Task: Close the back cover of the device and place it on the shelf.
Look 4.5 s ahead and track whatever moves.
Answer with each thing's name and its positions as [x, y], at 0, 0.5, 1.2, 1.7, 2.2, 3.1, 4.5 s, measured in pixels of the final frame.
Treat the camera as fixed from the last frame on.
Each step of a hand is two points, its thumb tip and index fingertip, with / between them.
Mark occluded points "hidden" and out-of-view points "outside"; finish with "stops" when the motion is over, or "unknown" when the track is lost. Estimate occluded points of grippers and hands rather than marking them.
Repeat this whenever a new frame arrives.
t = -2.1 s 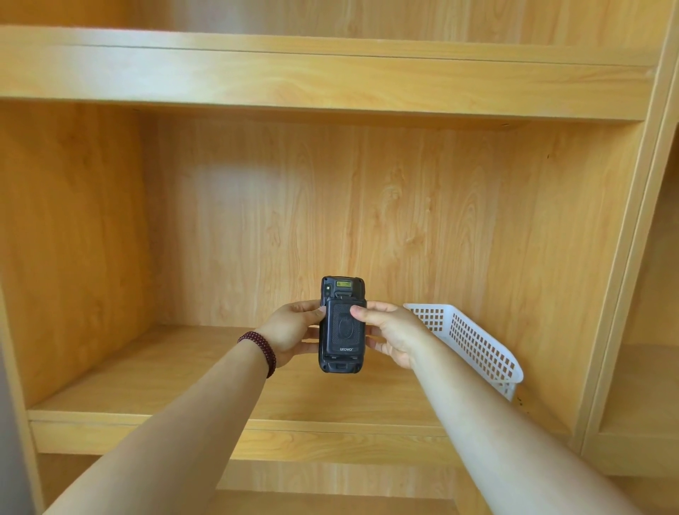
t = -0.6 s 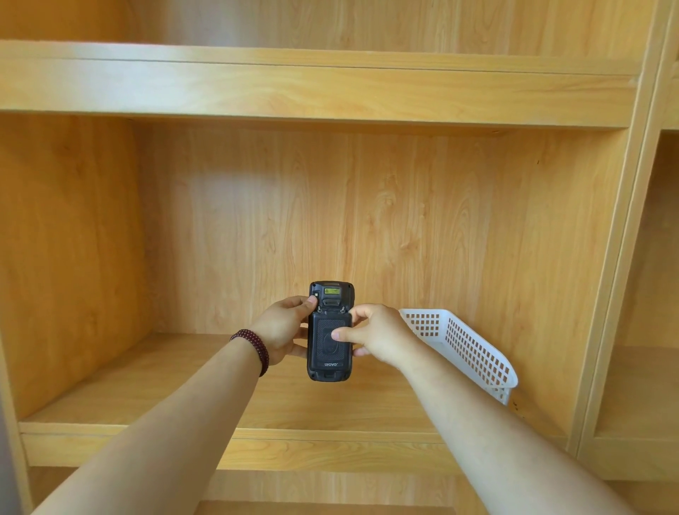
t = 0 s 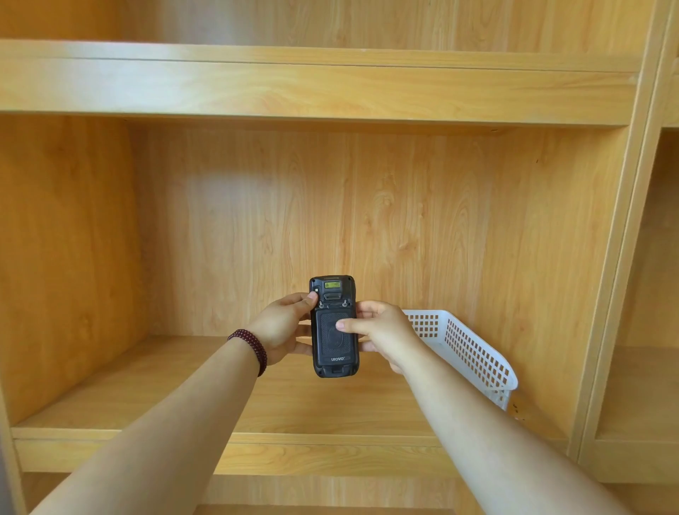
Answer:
left hand: [319, 297]/[331, 308] [334, 308]/[331, 304] [334, 314]/[333, 307] [329, 311]/[331, 304] [332, 313]/[334, 306] [335, 309]/[337, 302] [336, 307]/[324, 309]
right hand: [337, 327]/[345, 311] [343, 314]/[346, 307] [342, 318]/[348, 311] [347, 324]/[347, 305] [349, 327]/[352, 309] [340, 320]/[358, 289] [348, 316]/[351, 294]

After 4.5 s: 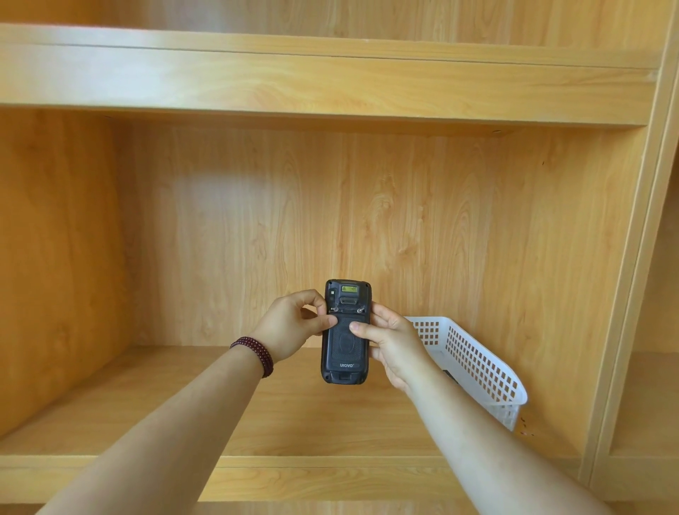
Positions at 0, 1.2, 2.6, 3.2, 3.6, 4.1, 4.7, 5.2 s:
left hand: [335, 317]/[322, 319] [337, 315]/[336, 308] [338, 325]/[338, 311] [337, 315]/[340, 304] [337, 315]/[336, 304] [338, 323]/[334, 300] [339, 352]/[331, 296] [334, 328]/[333, 309]
right hand: [348, 327]/[351, 303] [344, 322]/[342, 306] [351, 331]/[360, 319] [347, 317]/[343, 313] [345, 315]/[341, 311] [347, 322]/[342, 317] [345, 344]/[343, 318] [349, 323]/[343, 326]

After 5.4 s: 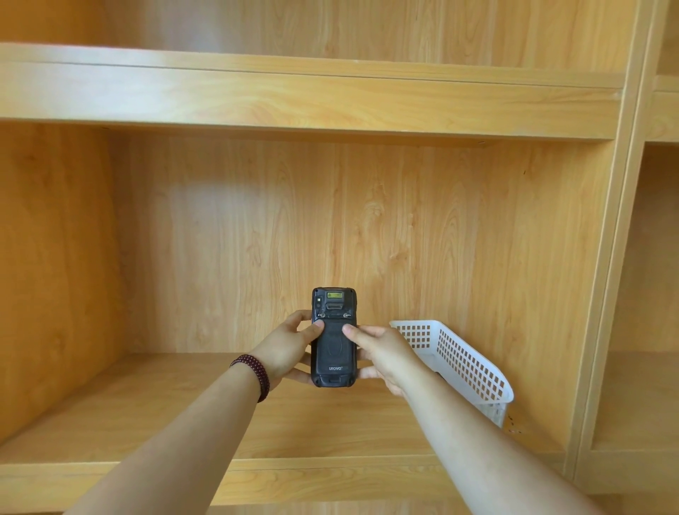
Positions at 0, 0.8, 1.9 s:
black handheld scanner device: [333, 337] [337, 382] [339, 398]
left hand: [324, 321]/[327, 320] [331, 382]/[326, 384] [334, 388]/[322, 394]
right hand: [341, 326]/[337, 332] [341, 372]/[344, 383] [343, 382]/[361, 393]

